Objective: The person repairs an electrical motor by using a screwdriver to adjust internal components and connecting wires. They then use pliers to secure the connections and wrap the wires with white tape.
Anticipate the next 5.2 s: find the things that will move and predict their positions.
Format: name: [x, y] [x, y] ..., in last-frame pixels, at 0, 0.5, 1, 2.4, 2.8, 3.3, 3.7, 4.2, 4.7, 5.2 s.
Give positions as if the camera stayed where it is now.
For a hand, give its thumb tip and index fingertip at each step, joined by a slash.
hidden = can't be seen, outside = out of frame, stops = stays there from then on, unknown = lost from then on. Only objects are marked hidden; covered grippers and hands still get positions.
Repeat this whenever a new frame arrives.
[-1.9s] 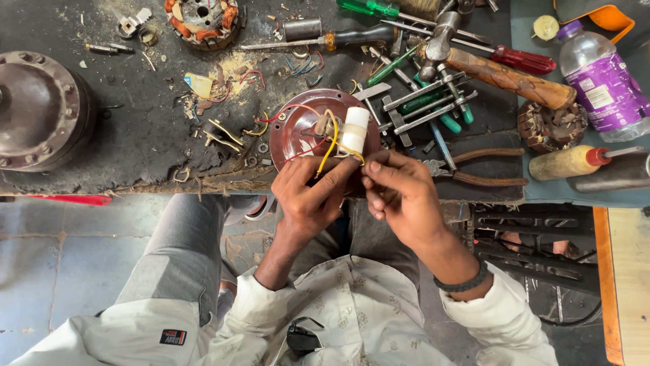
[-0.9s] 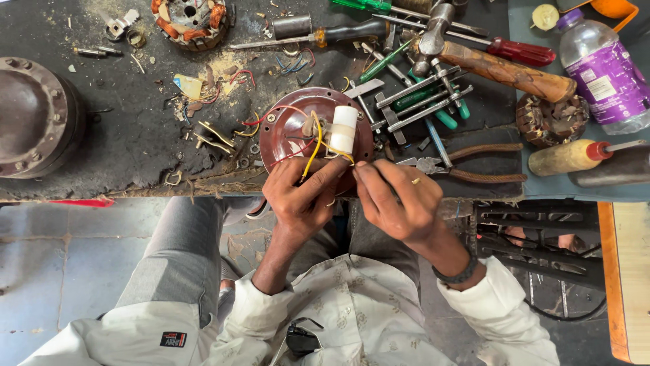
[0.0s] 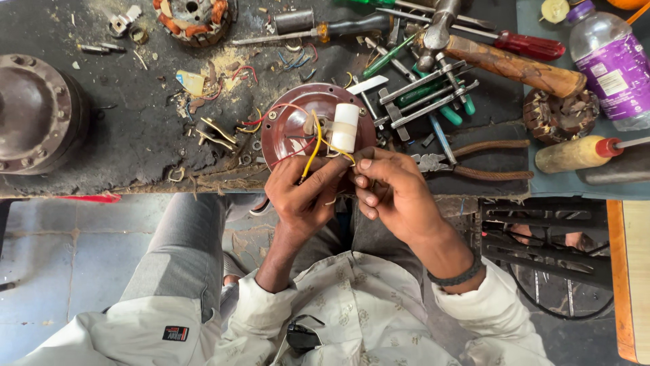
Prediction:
left hand: [337, 175]/[342, 158] [335, 175]/[341, 157] [334, 174]/[337, 158] [319, 171]/[312, 148] [342, 165]/[344, 147] [330, 165]/[341, 138] [327, 164]/[343, 135] [337, 159]/[330, 114] [351, 156]/[353, 140] [332, 163]/[347, 143]
right hand: [358, 166]/[359, 162] [359, 166]/[360, 160] [354, 163]/[361, 155] [369, 172]/[372, 157] [371, 174]/[373, 161] [375, 170]/[377, 159] [373, 169]/[373, 159] [369, 161]/[365, 146] [364, 154]/[373, 148] [377, 155]/[370, 153]

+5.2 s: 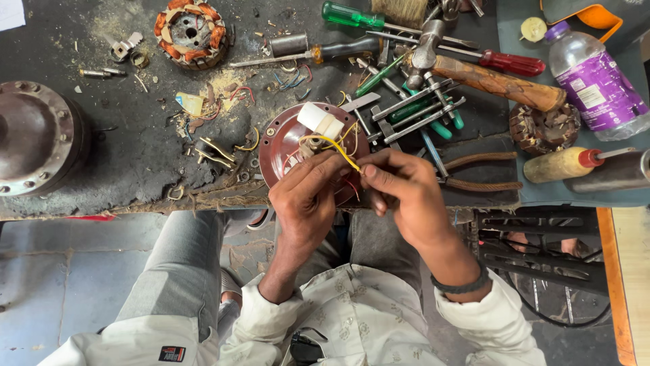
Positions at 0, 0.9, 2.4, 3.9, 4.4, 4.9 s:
right hand: [371, 167]/[364, 165] [364, 168]/[363, 161] [365, 172]/[365, 157] [361, 178]/[369, 166] [369, 170]/[358, 176] [355, 176]/[356, 166]

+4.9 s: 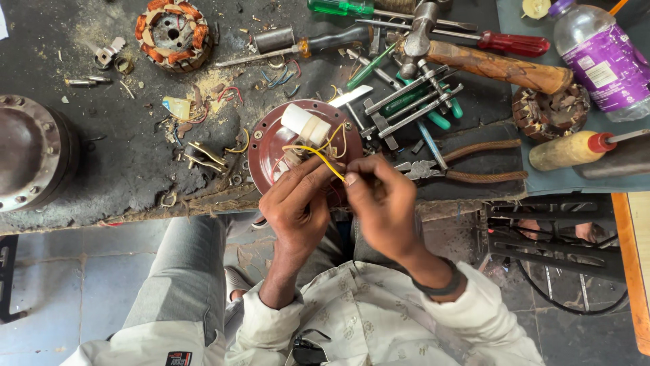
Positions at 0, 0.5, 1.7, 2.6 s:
left hand: [317, 182]/[332, 160] [318, 180]/[328, 161] [341, 182]/[339, 168] [330, 175]/[330, 168]

